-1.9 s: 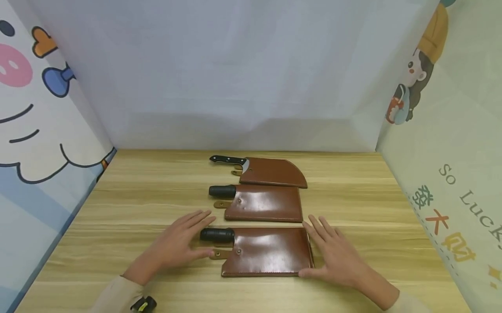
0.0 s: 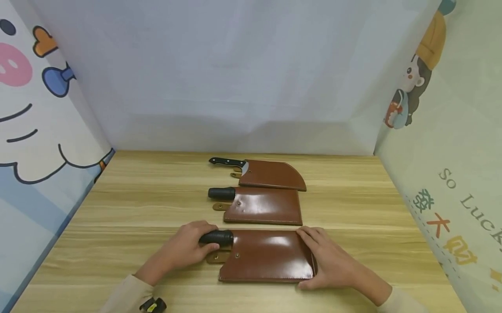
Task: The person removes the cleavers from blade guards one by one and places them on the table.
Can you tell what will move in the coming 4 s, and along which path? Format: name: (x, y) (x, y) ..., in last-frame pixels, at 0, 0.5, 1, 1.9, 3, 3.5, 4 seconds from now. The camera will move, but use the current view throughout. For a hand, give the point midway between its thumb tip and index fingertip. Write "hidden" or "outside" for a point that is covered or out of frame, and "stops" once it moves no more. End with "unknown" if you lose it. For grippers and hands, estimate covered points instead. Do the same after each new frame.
dark-bladed cleaver with black handle: (220, 237) (220, 231) (218, 226) (218, 228) (220, 234) (215, 235) (213, 236)
rectangular brown leather blade guard: (266, 256) (267, 250) (267, 245) (267, 246) (281, 245) (286, 244) (293, 243)
left hand: (219, 234) (218, 226) (217, 223) (216, 226) (202, 221) (196, 220) (191, 220)
right hand: (291, 250) (294, 245) (294, 241) (295, 241) (306, 240) (309, 240) (316, 240)

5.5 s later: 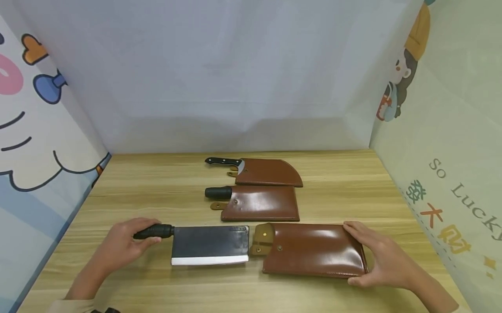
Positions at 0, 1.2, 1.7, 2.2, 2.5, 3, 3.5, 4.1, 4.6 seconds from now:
dark-bladed cleaver with black handle: (196, 243) (199, 254) stops
left hand: (164, 228) (171, 238) (172, 238) (187, 207) (206, 191) (221, 188) stops
right hand: (336, 246) (333, 252) (331, 251) (321, 224) (310, 208) (290, 201) (280, 200) stops

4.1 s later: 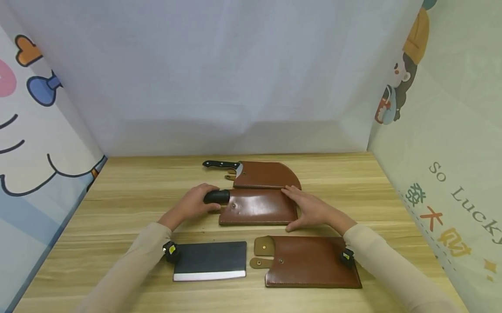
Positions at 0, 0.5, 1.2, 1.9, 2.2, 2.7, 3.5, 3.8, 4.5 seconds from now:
rectangular brown leather blade guard: (260, 207) (259, 208) (258, 209) (262, 207) (262, 207) (262, 210) (266, 212) (268, 212) (270, 214)
right hand: (278, 205) (277, 206) (276, 207) (282, 205) (285, 204) (285, 206) (290, 208) stops

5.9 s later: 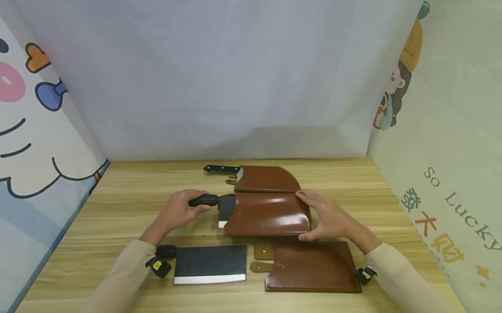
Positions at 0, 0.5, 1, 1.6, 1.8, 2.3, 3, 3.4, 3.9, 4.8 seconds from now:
dark-bladed cleaver with black handle: (222, 206) (219, 205) (217, 206) (215, 208) (214, 208) (212, 208) (209, 208) (205, 214) (204, 217) (204, 219)
rectangular brown leather blade guard: (269, 215) (271, 213) (276, 213) (280, 214) (281, 215) (287, 213) (301, 213) (302, 213) stops
left hand: (210, 199) (205, 197) (200, 196) (196, 197) (195, 197) (188, 196) (180, 197) (176, 201) (177, 204) (178, 208)
right hand: (291, 211) (294, 210) (298, 210) (301, 211) (303, 212) (309, 212) (322, 211) stops

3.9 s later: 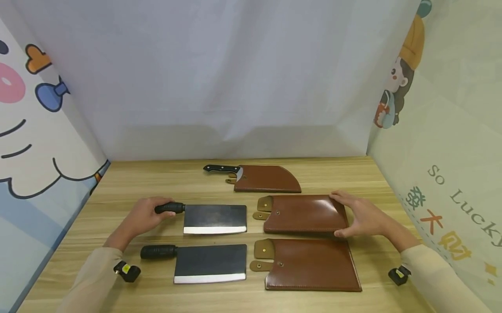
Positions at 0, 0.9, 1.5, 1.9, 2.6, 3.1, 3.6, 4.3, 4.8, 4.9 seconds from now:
left hand: (176, 204) (178, 207) (192, 181) (204, 167) (212, 168) stops
right hand: (324, 210) (324, 213) (314, 195) (300, 185) (286, 179) (282, 179) (279, 181) (283, 176) stops

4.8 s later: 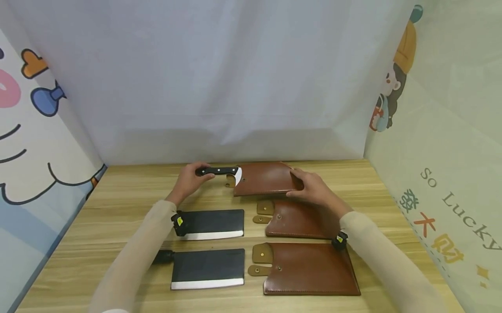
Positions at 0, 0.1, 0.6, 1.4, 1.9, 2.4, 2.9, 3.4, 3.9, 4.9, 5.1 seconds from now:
silver cleaver with riveted handle: (225, 171) (226, 171) (226, 172) (229, 175) (228, 174) (224, 174) (222, 175) (221, 175) (218, 175) (212, 178) (210, 181)
curved brown leather blade guard: (267, 178) (268, 179) (268, 180) (270, 180) (272, 179) (275, 178) (278, 178) (282, 178) (283, 180) (291, 180) (293, 180)
left hand: (213, 170) (213, 170) (213, 171) (207, 172) (203, 170) (196, 169) (192, 169) (190, 169) (186, 170) (174, 172) (172, 174)
right hand: (284, 180) (283, 180) (284, 181) (287, 182) (289, 181) (292, 180) (294, 181) (298, 182) (298, 182) unknown

